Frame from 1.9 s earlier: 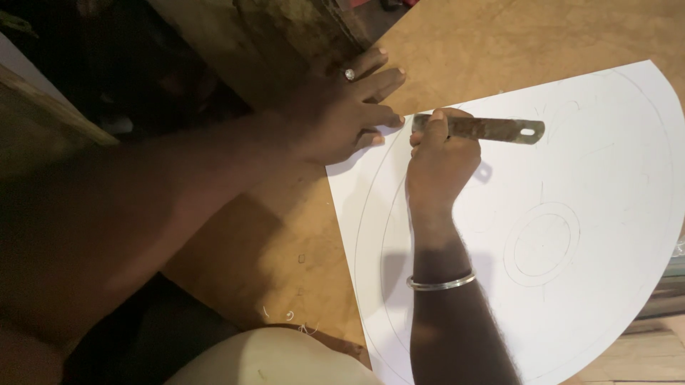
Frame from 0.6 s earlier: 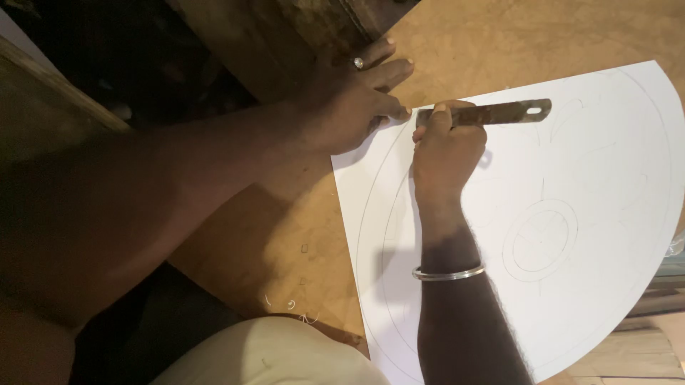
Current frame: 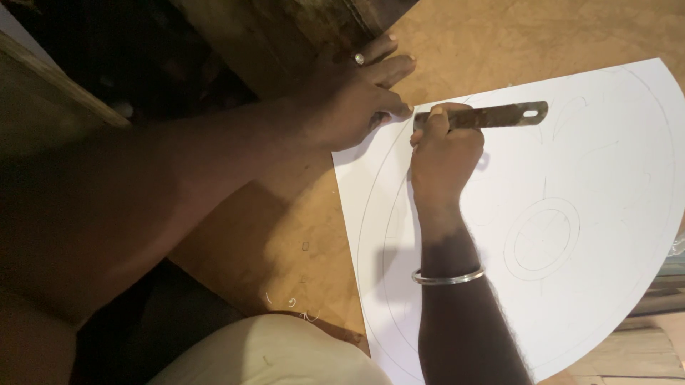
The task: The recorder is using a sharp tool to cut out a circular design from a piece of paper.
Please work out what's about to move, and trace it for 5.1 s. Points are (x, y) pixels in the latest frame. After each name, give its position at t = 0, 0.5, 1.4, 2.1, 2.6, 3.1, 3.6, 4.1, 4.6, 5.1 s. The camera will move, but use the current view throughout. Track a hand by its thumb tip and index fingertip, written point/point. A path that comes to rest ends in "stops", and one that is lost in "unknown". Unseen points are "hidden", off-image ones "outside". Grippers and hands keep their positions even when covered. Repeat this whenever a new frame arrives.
flat metal cutting knife: (481, 117) (475, 120) (464, 126) (456, 136) (452, 144) (442, 156) (435, 167) (428, 176) (422, 187) (416, 197)
right hand: (437, 109)/(425, 116) (432, 114)/(422, 116) (423, 124)/(413, 124) (415, 133)/(406, 134) (411, 141)/(402, 143) (403, 151)/(395, 154) (399, 162)/(391, 165) (391, 171)/(385, 173) (385, 182)/(378, 186) (382, 194)/(374, 197)

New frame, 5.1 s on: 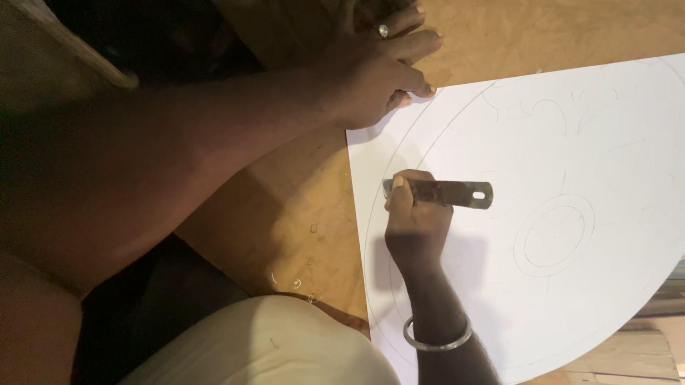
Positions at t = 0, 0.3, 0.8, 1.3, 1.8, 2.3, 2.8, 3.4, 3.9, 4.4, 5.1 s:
flat metal cutting knife: (438, 191) (433, 200) (423, 213) (421, 221) (418, 232) (414, 238) (501, 131) (512, 91) (491, 102) (490, 135) (512, 104)
left hand: (414, 107)/(426, 97) (410, 108)/(426, 97) (408, 109)/(425, 98) (411, 108)/(426, 96) (410, 106)/(426, 97) (408, 108)/(424, 98) (405, 107)/(417, 97) (404, 101)/(412, 95) (402, 102)/(411, 92) (403, 103)/(415, 89) (391, 100)/(387, 95)
right hand: (402, 185)/(393, 188) (399, 194)/(389, 194) (389, 207)/(383, 215) (387, 213)/(382, 214) (384, 223)/(377, 231) (379, 231)/(375, 235) (457, 114)/(444, 116) (465, 76)/(451, 81) (441, 97)/(431, 103) (443, 120)/(432, 122) (465, 85)/(454, 89)

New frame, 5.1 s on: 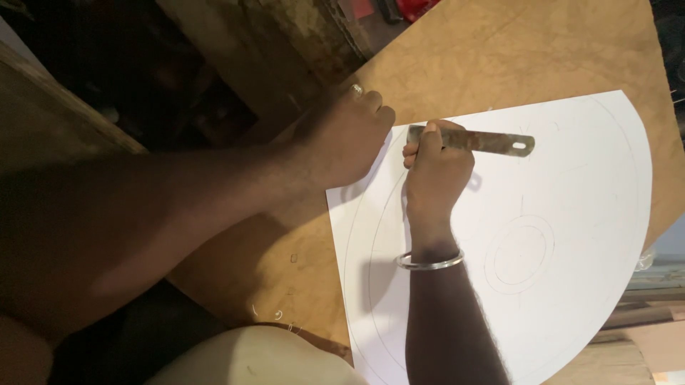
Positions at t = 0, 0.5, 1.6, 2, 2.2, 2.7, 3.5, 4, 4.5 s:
flat metal cutting knife: (471, 140) (471, 141) (434, 175) (418, 191) (412, 201) (400, 220) (401, 268) (417, 278) (419, 282)
white paper sheet with circular design: (499, 237) (499, 237) (499, 237) (499, 237) (499, 237) (499, 237) (499, 237) (533, 263) (530, 260)
left hand: (368, 137)/(364, 133) (370, 139)/(365, 134) (382, 147)/(379, 131) (381, 149)/(380, 130) (381, 147)/(378, 129) (383, 148)/(380, 129) (392, 177)/(394, 148) (385, 229)/(361, 240) (343, 251)/(361, 244)
right hand: (431, 125)/(422, 127) (431, 126)/(420, 127) (396, 174)/(386, 179) (384, 191)/(376, 198) (379, 202)/(371, 209) (367, 225)/(362, 231) (369, 247)/(365, 242) (377, 247)/(368, 243) (386, 256)/(384, 248)

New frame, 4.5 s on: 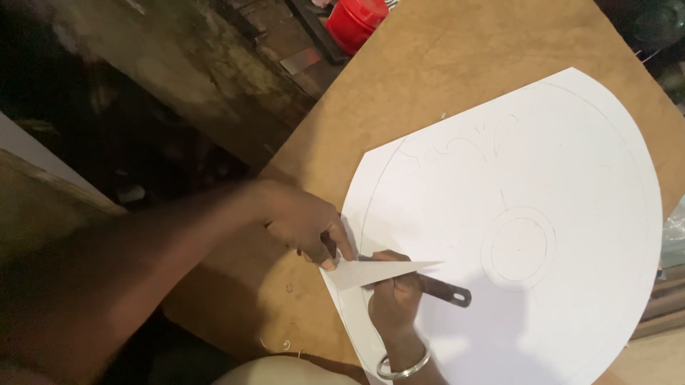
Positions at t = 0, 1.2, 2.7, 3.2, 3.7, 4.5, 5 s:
flat metal cutting knife: (420, 282) (414, 309) (415, 319) (428, 319) (409, 299) (399, 295) (408, 280)
white paper sheet with circular design: (500, 233) (493, 238) (502, 252) (515, 241) (518, 236) (503, 218) (487, 224)
left hand: (327, 271)/(349, 261) (328, 225)/(345, 173) (325, 279)/(322, 271) (341, 177)/(333, 173) (344, 173)/(347, 134) (350, 183)/(374, 152) (343, 181)/(357, 146)
right hand: (381, 265)/(377, 259) (383, 289)/(378, 280) (384, 298)/(379, 290) (396, 298)/(396, 287) (385, 274)/(386, 266) (374, 269)/(376, 263) (375, 261)/(377, 252)

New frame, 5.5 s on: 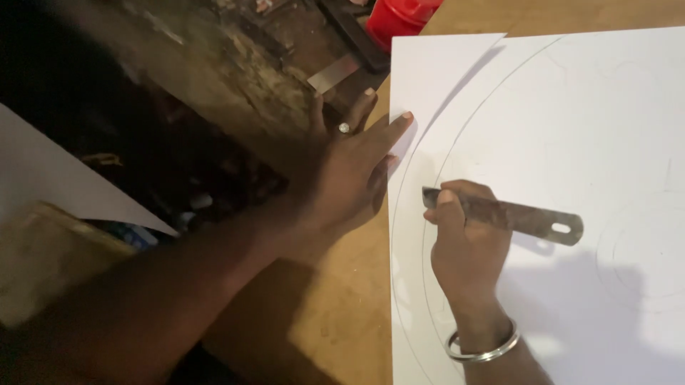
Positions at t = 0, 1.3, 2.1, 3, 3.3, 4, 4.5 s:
flat metal cutting knife: (502, 214) (488, 179) (473, 155) (463, 166) (460, 172) (455, 175) (451, 175)
white paper sheet with circular design: (567, 182) (502, 151) stops
left hand: (388, 161)/(407, 117) (384, 161)/(388, 128) (378, 161)/(381, 122) (377, 160)/(381, 120) (379, 160)/(381, 120) (387, 169)/(377, 116) (384, 169)/(373, 116)
right hand: (445, 199)/(443, 191) (430, 169)/(429, 163) (419, 162)/(414, 159) (410, 177)/(405, 181) (407, 182)/(401, 192) (404, 182)/(398, 190) (400, 186)/(395, 190)

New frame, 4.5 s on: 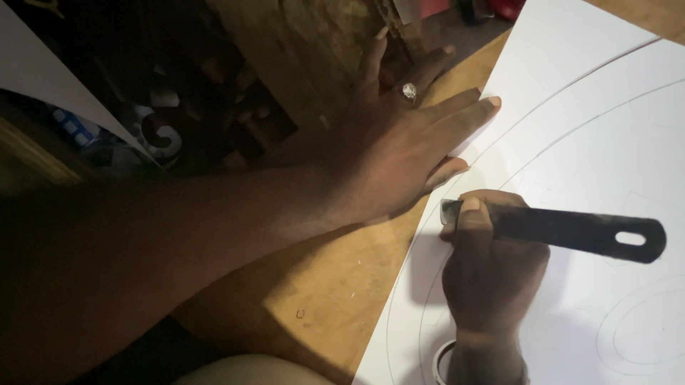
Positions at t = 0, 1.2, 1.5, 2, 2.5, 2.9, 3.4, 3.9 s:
flat metal cutting knife: (553, 227) (517, 242) (510, 247) (504, 253) (494, 266) (483, 277) (474, 290) (465, 301)
left hand: (461, 173)/(490, 101) (455, 161)/(484, 88) (452, 160)/(481, 85) (453, 152)/(482, 77) (456, 151)/(483, 75) (455, 149)/(479, 74) stops
right hand: (477, 207)/(463, 206) (446, 219)/(433, 233) (439, 222)/(426, 235) (433, 228)/(424, 238) (423, 247)/(416, 254) (415, 255)/(409, 261) (409, 269)/(407, 266) (408, 282)/(402, 278)

